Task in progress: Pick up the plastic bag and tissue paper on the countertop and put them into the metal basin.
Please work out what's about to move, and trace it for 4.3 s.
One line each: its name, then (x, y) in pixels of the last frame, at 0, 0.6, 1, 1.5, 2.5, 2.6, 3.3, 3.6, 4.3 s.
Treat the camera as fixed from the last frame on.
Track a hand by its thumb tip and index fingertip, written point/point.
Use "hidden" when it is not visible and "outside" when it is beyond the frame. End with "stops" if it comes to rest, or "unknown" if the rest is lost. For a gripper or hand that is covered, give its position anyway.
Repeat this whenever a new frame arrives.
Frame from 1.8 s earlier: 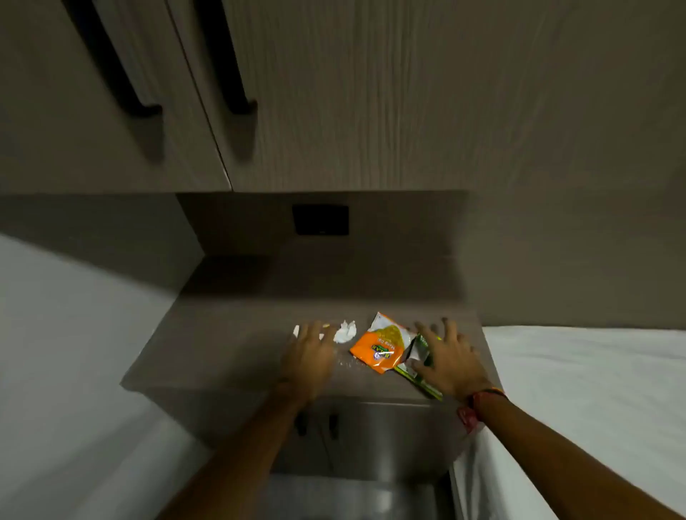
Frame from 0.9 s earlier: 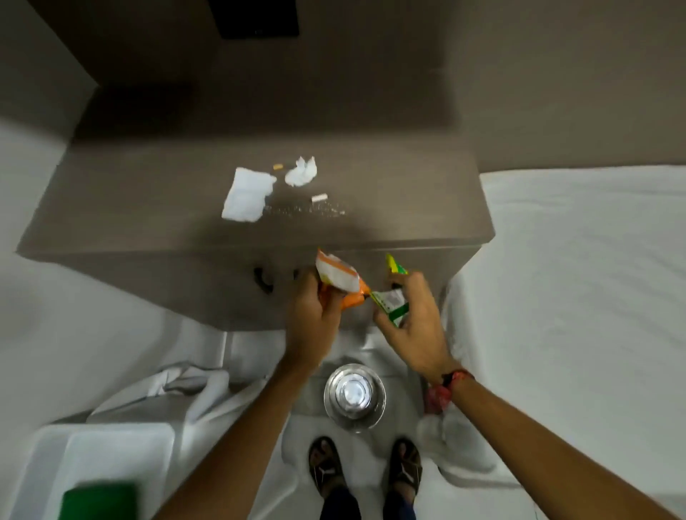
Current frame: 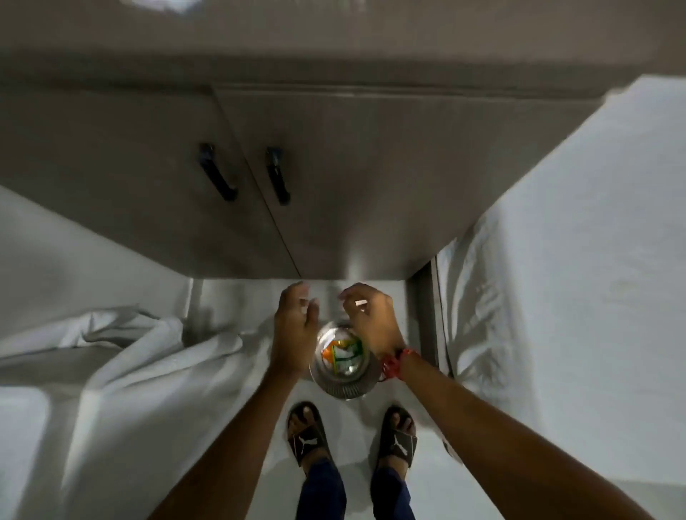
flat white tissue: (163, 4) outside outside (316, 324) hidden hidden hidden hidden hidden
crumpled white tissue: outside outside outside (348, 320) hidden hidden hidden hidden hidden
small white scrap: outside outside outside outside outside outside outside (345, 223) hidden
left hand: (315, 301)/(308, 288) outside outside (309, 319)/(309, 316) outside/(233, 55) outside outside (316, 215)/(325, 222) (313, 361)/(307, 346)
right hand: (349, 303)/(339, 301) outside outside (351, 330)/(344, 313) (312, 78)/(293, 66) outside outside (354, 220)/(350, 218) (352, 363)/(349, 352)

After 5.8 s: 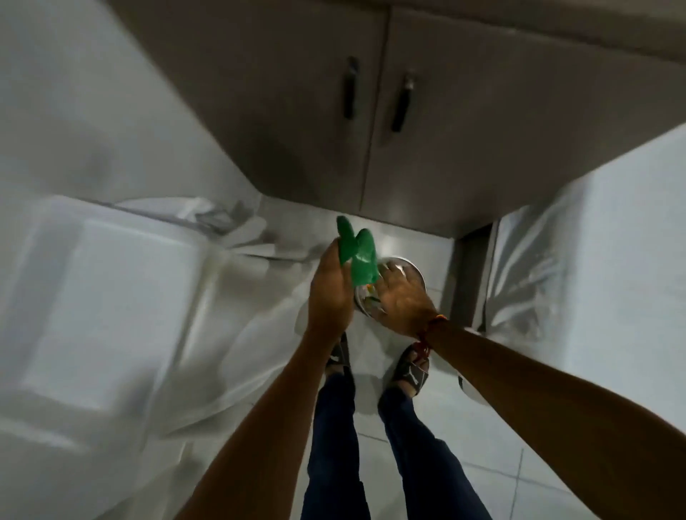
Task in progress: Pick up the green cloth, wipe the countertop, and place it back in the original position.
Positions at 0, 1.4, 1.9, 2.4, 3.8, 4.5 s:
green cloth: (358, 252) (355, 124) outside outside (333, 277) (350, 217)
round metal bin: (390, 287) hidden hidden (532, 186) (411, 258) (386, 248)
left hand: (348, 259)/(344, 242) (379, 37)/(355, 35) outside outside (334, 254)/(326, 261) (344, 235)/(340, 197)

